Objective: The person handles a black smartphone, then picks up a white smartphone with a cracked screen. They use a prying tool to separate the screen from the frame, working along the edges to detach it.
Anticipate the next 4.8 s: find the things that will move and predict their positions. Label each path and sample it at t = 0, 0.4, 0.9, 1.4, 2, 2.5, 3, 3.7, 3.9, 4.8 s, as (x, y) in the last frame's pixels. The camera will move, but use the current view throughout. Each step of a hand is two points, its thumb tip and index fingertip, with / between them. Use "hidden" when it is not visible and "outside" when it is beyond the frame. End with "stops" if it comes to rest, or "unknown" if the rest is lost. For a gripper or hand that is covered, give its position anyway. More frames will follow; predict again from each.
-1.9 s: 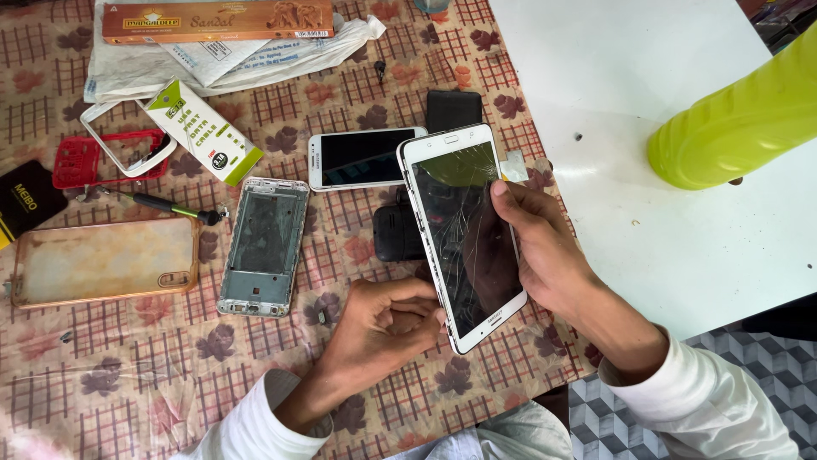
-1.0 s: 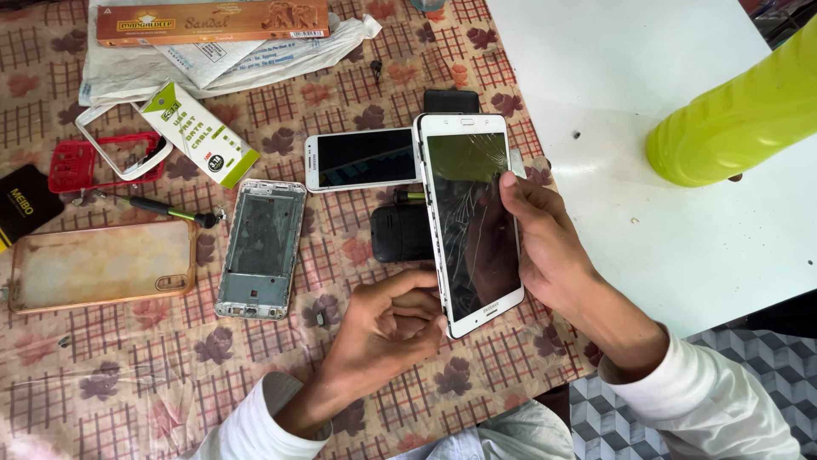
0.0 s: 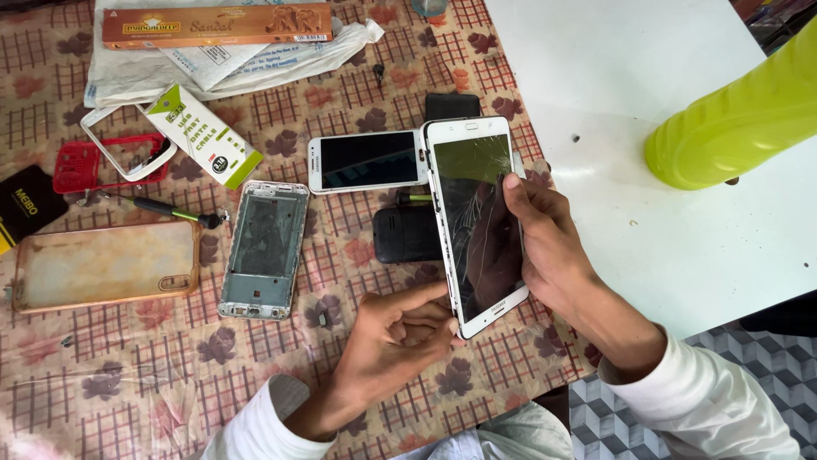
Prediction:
white smartphone with cracked screen: (475, 226) (475, 223) (477, 224) (479, 224) (435, 222) (467, 337) (478, 297) (490, 282) (496, 279) (505, 242)
left hand: (453, 329)/(456, 280) (448, 323)/(448, 276) (454, 334)/(449, 273) (454, 338)/(454, 273) (409, 306)/(388, 277) (414, 301)/(391, 339) (418, 309)/(433, 300) (437, 300)/(426, 318) (450, 298)/(433, 313) (489, 318)/(497, 298)
right hand: (512, 179)/(489, 196) (514, 179)/(489, 192) (514, 178)/(489, 188) (518, 179)/(495, 191) (468, 226)/(463, 192) (450, 272)/(446, 248) (478, 229)/(476, 240) (498, 213)/(495, 226) (504, 211)/(500, 226) (542, 178)/(530, 213)

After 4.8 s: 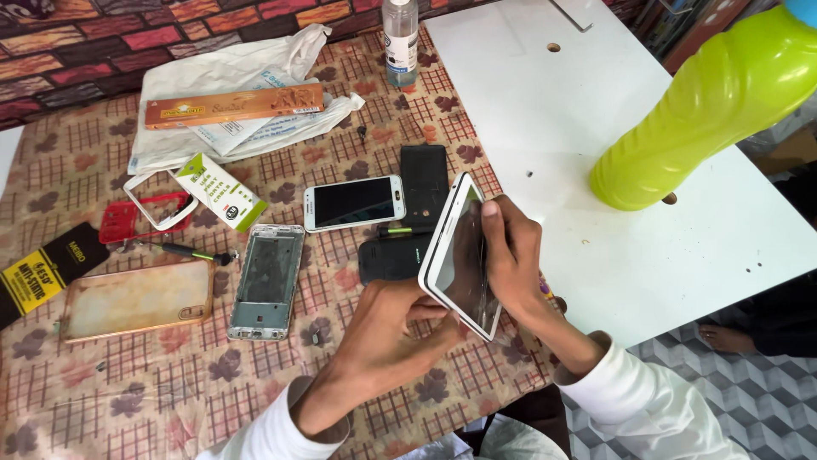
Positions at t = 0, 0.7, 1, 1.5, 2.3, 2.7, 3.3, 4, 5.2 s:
white smartphone with cracked screen: (465, 258) (456, 253) (457, 253) (455, 253) (461, 249) (463, 251) (466, 249) (471, 247) (454, 304)
left hand: (453, 323)/(459, 306) (419, 305)/(440, 275) (422, 306)/(437, 270) (424, 306)/(436, 281) (442, 305)/(446, 268) (448, 310)/(452, 288) (464, 326)/(468, 302) (470, 331)/(472, 308) (430, 334)/(425, 323)
right hand: (491, 203)/(489, 234) (485, 199)/(486, 234) (485, 199)/(490, 236) (483, 200)/(487, 236) (498, 196)/(489, 231) (499, 198)/(488, 229) (505, 200)/(493, 231) (514, 197)/(505, 231) (442, 213)/(449, 207)

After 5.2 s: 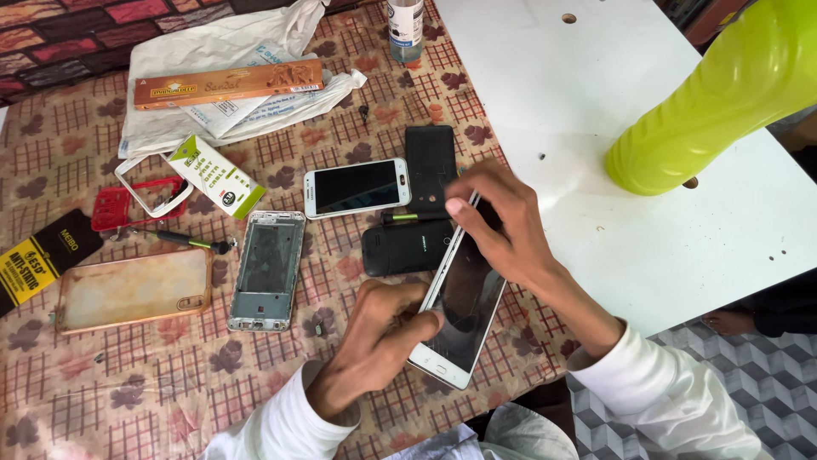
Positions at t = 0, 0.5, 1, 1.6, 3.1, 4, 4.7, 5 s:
white smartphone with cracked screen: (462, 296) (473, 295) (479, 289) (479, 289) (487, 271) (483, 276) (477, 276) (477, 280)
left hand: (437, 326)/(432, 316) (419, 344)/(439, 274) (431, 344)/(450, 300) (440, 339)/(452, 302) (452, 332)/(473, 281) (443, 332)/(466, 300) (428, 336)/(442, 331) (429, 336)/(427, 337)
right hand: (451, 200)/(457, 193) (495, 169)/(496, 217) (505, 164)/(502, 214) (507, 163)/(502, 213) stops

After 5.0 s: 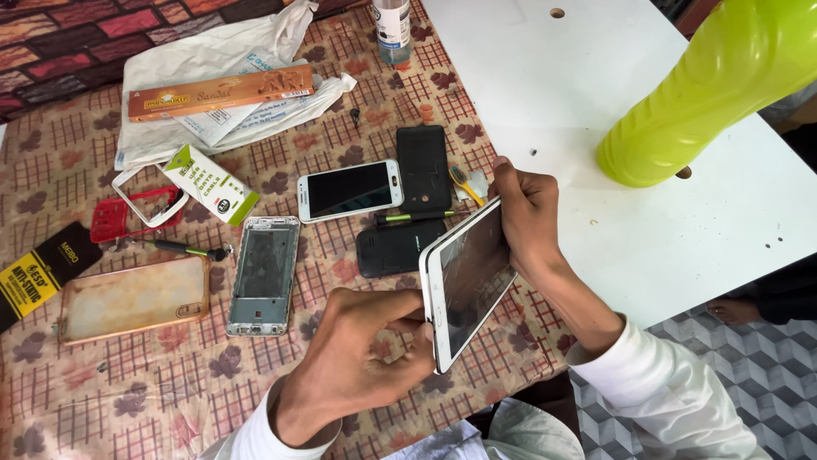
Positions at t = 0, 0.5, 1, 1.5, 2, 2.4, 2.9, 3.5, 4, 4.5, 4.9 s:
white smartphone with cracked screen: (468, 279) (470, 280) (468, 266) (474, 262) (452, 244) (448, 239) (463, 227) (472, 217) (471, 219) (486, 213) (510, 224)
left hand: (421, 336)/(419, 337) (428, 350)/(430, 341) (416, 345)/(424, 337) (430, 349)/(434, 333) (414, 311)/(413, 158) (419, 303)/(408, 155) (450, 300)/(461, 166) (451, 283)/(465, 187) (448, 292)/(471, 196) (473, 292)/(482, 195) (486, 304)/(495, 216)
right hand: (501, 160)/(493, 209) (506, 158)/(493, 207) (520, 149)/(505, 200) (523, 149)/(509, 195) (484, 190)/(473, 206) (439, 327)/(456, 182) (438, 287)/(471, 175) (433, 289)/(481, 163) (434, 282)/(489, 167) (487, 284)/(496, 183) (501, 287)/(488, 203)

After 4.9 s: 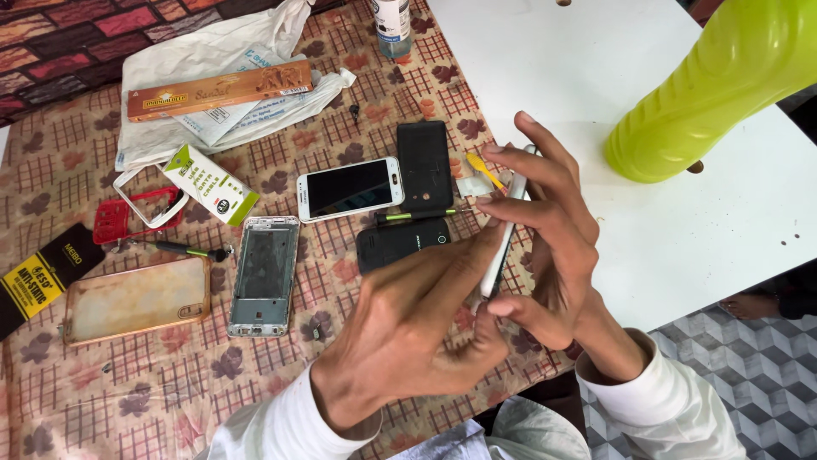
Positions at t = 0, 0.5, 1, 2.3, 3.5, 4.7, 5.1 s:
left hand: (481, 309)/(489, 219) (482, 308)/(483, 233) (476, 302)/(481, 233) (484, 310)/(483, 269) (456, 311)/(468, 268) (467, 293)/(450, 276) (460, 298)/(454, 282)
right hand: (495, 293)/(483, 204) (502, 293)/(478, 207) (509, 297)/(484, 215) (484, 309)/(484, 212) (467, 306)/(487, 213) (450, 281)/(485, 206) (450, 284)/(479, 208)

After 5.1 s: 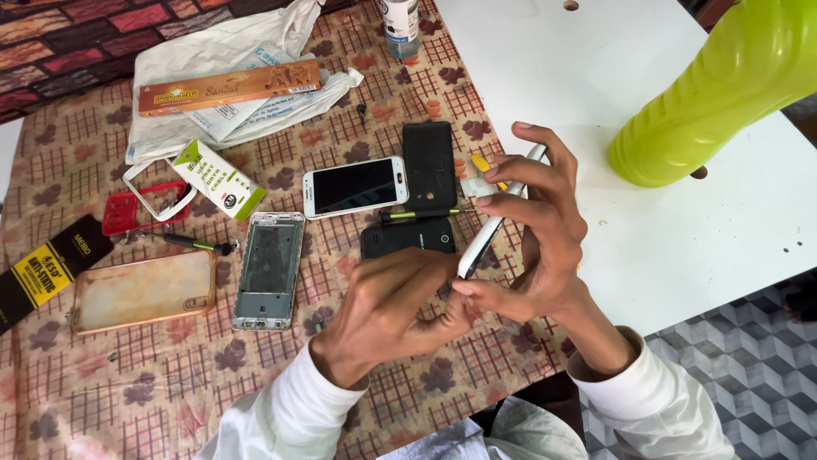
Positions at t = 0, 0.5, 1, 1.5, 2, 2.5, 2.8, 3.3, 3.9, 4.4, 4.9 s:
white smartphone with cracked screen: (502, 212) (495, 213) (489, 209) (496, 214) (497, 213) (499, 213) (499, 212) (505, 207) (516, 231) (524, 219) (512, 215)
left hand: (463, 291)/(457, 275) (460, 290)/(458, 263) (459, 276)/(450, 264) (460, 286)/(455, 263) (466, 281)/(462, 250) (465, 279)/(461, 250) (463, 279)/(468, 232) (467, 276)/(465, 237) (485, 285)/(471, 263) (497, 292)/(478, 275) (478, 276)/(467, 260)
right hand: (453, 277)/(483, 201) (457, 285)/(477, 200) (452, 267)/(474, 197) (471, 270)/(478, 200) (477, 266)/(478, 202) (479, 266)/(479, 205) (475, 265)/(494, 221) (475, 296)/(477, 269) (473, 268)/(494, 238) (486, 274)/(499, 246) (503, 250)/(505, 223)

